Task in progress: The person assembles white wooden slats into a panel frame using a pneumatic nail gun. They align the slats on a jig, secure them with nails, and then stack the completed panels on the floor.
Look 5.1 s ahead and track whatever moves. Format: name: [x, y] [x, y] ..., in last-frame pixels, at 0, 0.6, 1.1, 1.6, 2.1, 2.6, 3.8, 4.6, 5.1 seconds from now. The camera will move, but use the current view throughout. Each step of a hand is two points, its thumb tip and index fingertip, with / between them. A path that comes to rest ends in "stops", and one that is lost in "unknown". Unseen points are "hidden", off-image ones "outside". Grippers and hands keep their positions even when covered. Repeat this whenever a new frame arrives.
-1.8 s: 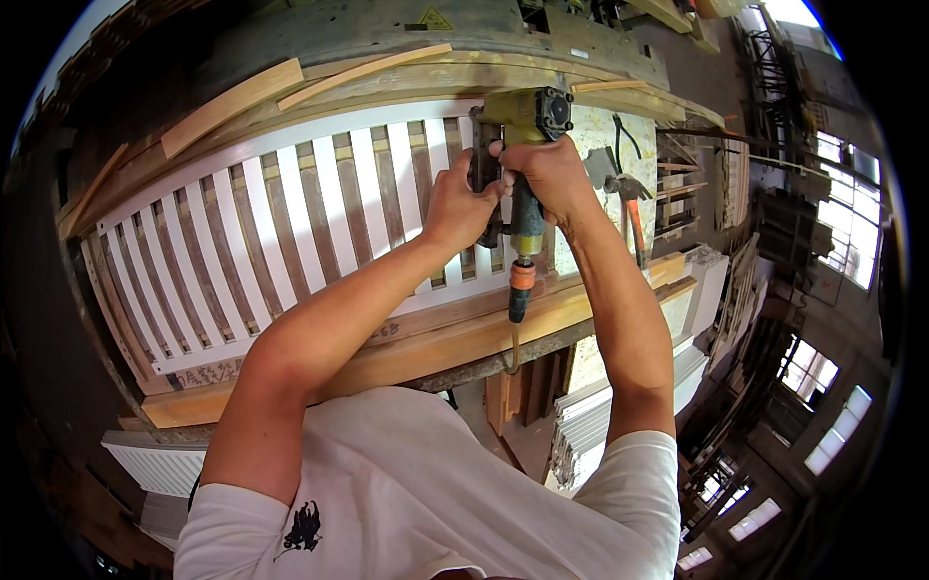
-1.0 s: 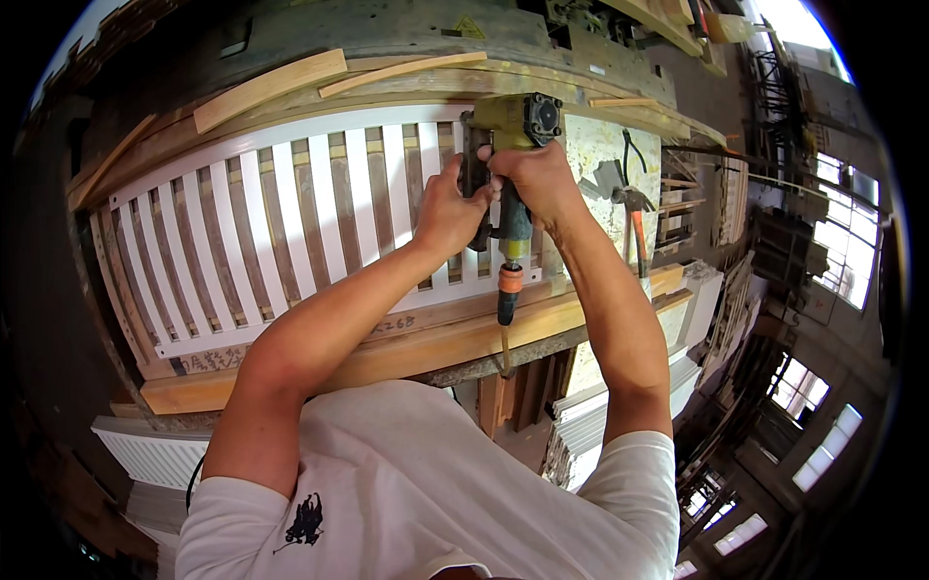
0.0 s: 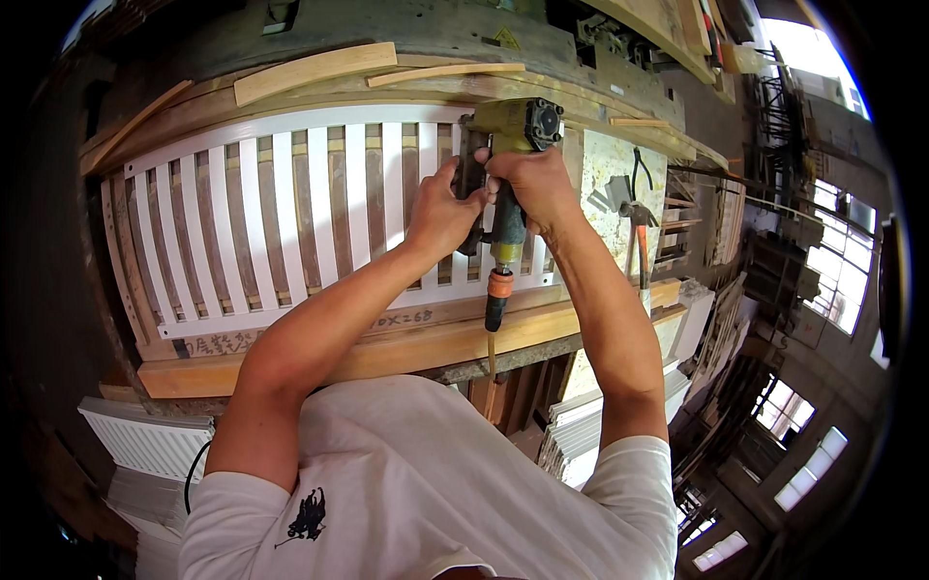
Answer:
yellow-green pneumatic nail gun: [505, 165] [482, 165] [458, 159] [446, 159] [415, 158] [407, 157] [337, 153] [297, 154] [264, 154]
left hand: [484, 192]/[478, 172] [466, 191]/[458, 165] [442, 189]/[436, 167] [434, 188]/[424, 169] [409, 188]/[399, 167] [397, 189]/[390, 166] [339, 189]/[332, 164] [309, 184]/[300, 163] [283, 185]/[271, 163]
right hand: [486, 160]/[487, 168] [459, 159]/[462, 169] [432, 160]/[430, 160] [420, 168]/[415, 158] [387, 162]/[384, 163] [375, 155]/[380, 168] [298, 162]/[305, 170] [258, 168]/[265, 174] [224, 173]/[232, 179]

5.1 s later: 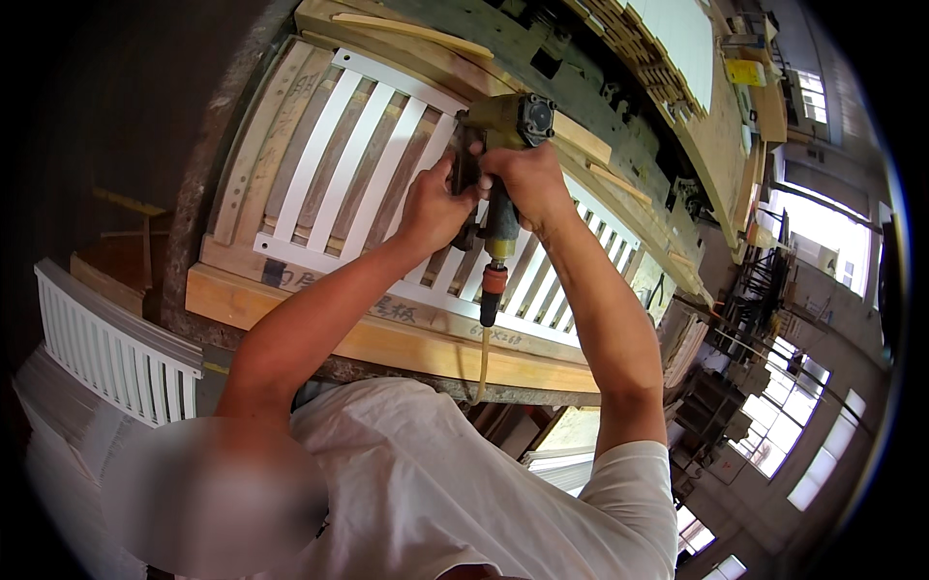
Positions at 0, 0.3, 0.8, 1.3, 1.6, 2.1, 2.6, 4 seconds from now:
yellow-green pneumatic nail gun: [501, 159] [501, 160] [481, 141] [474, 136] [457, 123] [444, 114] [418, 94] [548, 265]
left hand: [480, 188]/[475, 162] [481, 187]/[477, 157] [461, 175]/[457, 150] [456, 172]/[450, 143] [452, 154]/[436, 130] [436, 149]/[426, 124] [416, 127]/[399, 103] [501, 345]/[522, 283]
right hand: [479, 153]/[481, 162] [479, 154]/[481, 160] [454, 134]/[459, 149] [448, 133]/[452, 144] [427, 118]/[433, 129] [415, 114]/[421, 125] [386, 95]/[395, 107] [567, 263]/[547, 239]

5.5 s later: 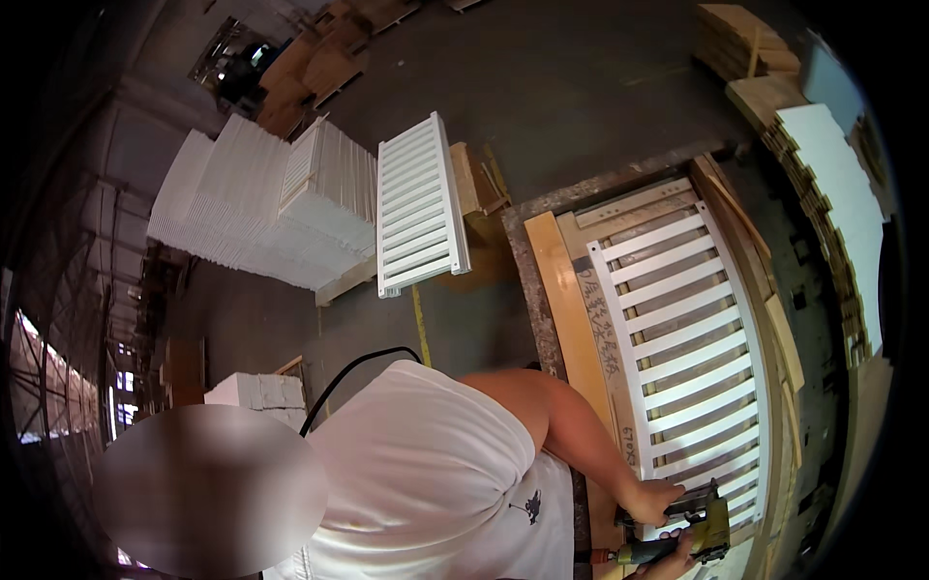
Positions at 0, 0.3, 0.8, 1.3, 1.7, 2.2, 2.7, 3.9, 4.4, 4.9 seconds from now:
yellow-green pneumatic nail gun: [688, 528] [671, 533] outside outside outside [634, 575] [635, 566] [636, 538] [635, 533] [636, 516]
left hand: [660, 522]/[674, 498] [650, 531]/[667, 509] [605, 579]/[622, 569] [619, 573]/[631, 565] [620, 571]/[633, 563] [619, 563]/[635, 555] [621, 557]/[636, 547] [617, 534]/[639, 516] [614, 525]/[638, 504] [614, 510]/[633, 487]
right hand: [687, 531]/[694, 526] [678, 532]/[678, 527] outside [641, 579]/[643, 575] [643, 576]/[646, 573] [643, 566]/[645, 564] [640, 559]/[645, 554] [639, 531]/[644, 525] [638, 521]/[642, 517] [638, 503]/[641, 498]

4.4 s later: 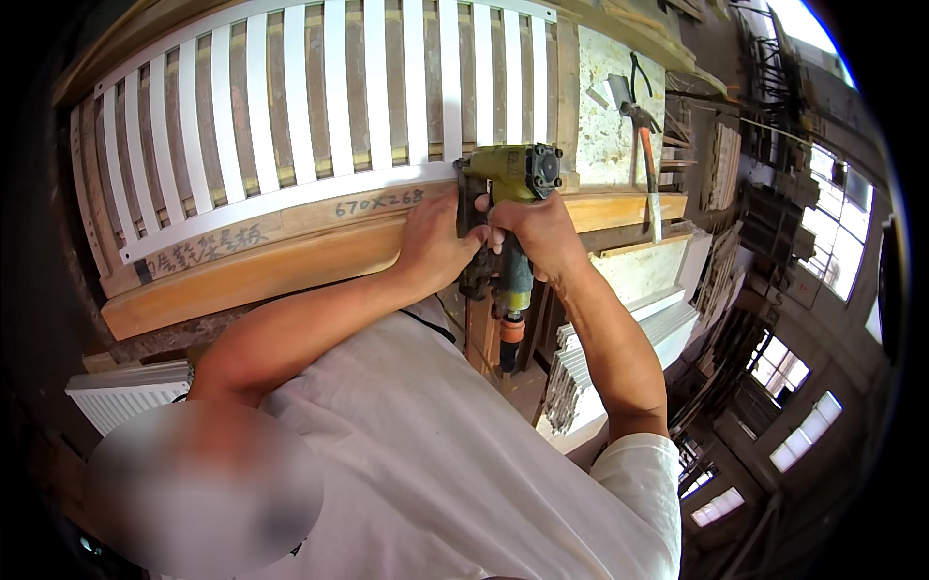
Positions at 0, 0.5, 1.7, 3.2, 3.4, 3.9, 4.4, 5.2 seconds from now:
yellow-green pneumatic nail gun: [508, 210] [482, 210] [411, 216] [324, 231] [297, 233] [281, 235] [255, 236] [219, 239]
left hand: [487, 232]/[467, 191] [464, 234]/[440, 199] [399, 246]/[374, 210] [317, 260]/[299, 228] [299, 265]/[278, 233] [284, 268]/[263, 234] [267, 269]/[241, 235] [238, 271]/[209, 242]
right hand: [491, 212]/[486, 204] [462, 214]/[456, 206] [380, 224]/[378, 212] [292, 245]/[287, 232] [267, 247]/[264, 241] [248, 257]/[246, 245] [222, 263]/[223, 254] [194, 268]/[194, 253]

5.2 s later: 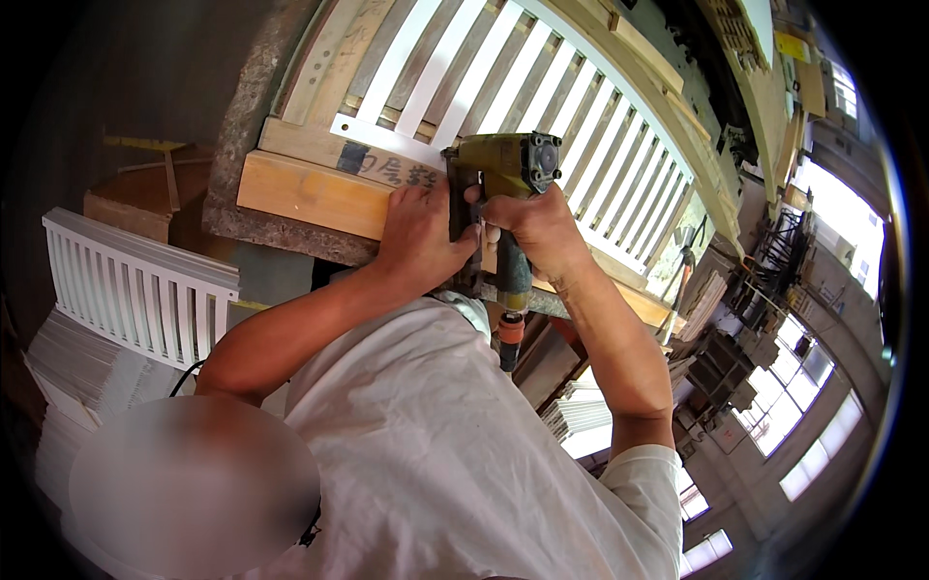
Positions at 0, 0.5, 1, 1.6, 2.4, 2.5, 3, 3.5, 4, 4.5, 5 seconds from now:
yellow-green pneumatic nail gun: [504, 203] [500, 200] [471, 181] [465, 178] [425, 153] [423, 153] [469, 160] [659, 271] [656, 257] [667, 253] [667, 277]
white slatted panel: [543, 104] [543, 104] [543, 104] [543, 104] [543, 104] [543, 104] [543, 104] [543, 104] [543, 104] [551, 134] [616, 176]
left hand: [475, 233]/[457, 189] [469, 230]/[451, 187] [452, 219]/[426, 172] [450, 214]/[425, 170] [431, 201]/[388, 147] [430, 200]/[387, 148] [413, 184]/[384, 137] [417, 166]/[412, 122] [551, 81]/[558, 44] [563, 64]/[565, 31] [548, 106]/[541, 58]
right hand: [486, 212]/[476, 197] [484, 205]/[477, 202] [455, 192]/[450, 186] [449, 190]/[446, 187] [411, 164]/[411, 167] [408, 162]/[411, 168] [473, 168]/[464, 158] [648, 258]/[660, 258] [650, 251]/[662, 251] [658, 246]/[676, 243] [723, 232]/[724, 226]

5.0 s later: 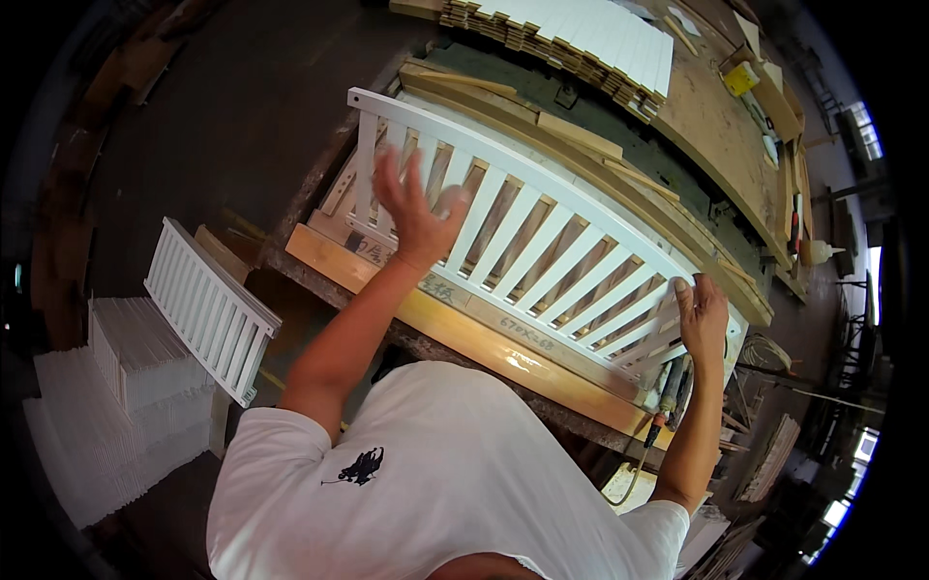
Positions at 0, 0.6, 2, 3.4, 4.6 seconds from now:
white slatted panel: [520, 239] [521, 229] [211, 313] hidden hidden
long white wooden rail: hidden hidden hidden [616, 530] [548, 311]
long white wooden rail: hidden hidden hidden [615, 539] [689, 440]
left hand: [456, 195]/[422, 157] [397, 207]/[338, 169] [217, 373]/[223, 377] [538, 357]/[549, 349] [487, 304]/[507, 284]
right hand: [679, 282]/[692, 284] [705, 310]/[710, 299] [258, 312]/[269, 307] [606, 522]/[605, 536] [627, 443]/[630, 442]

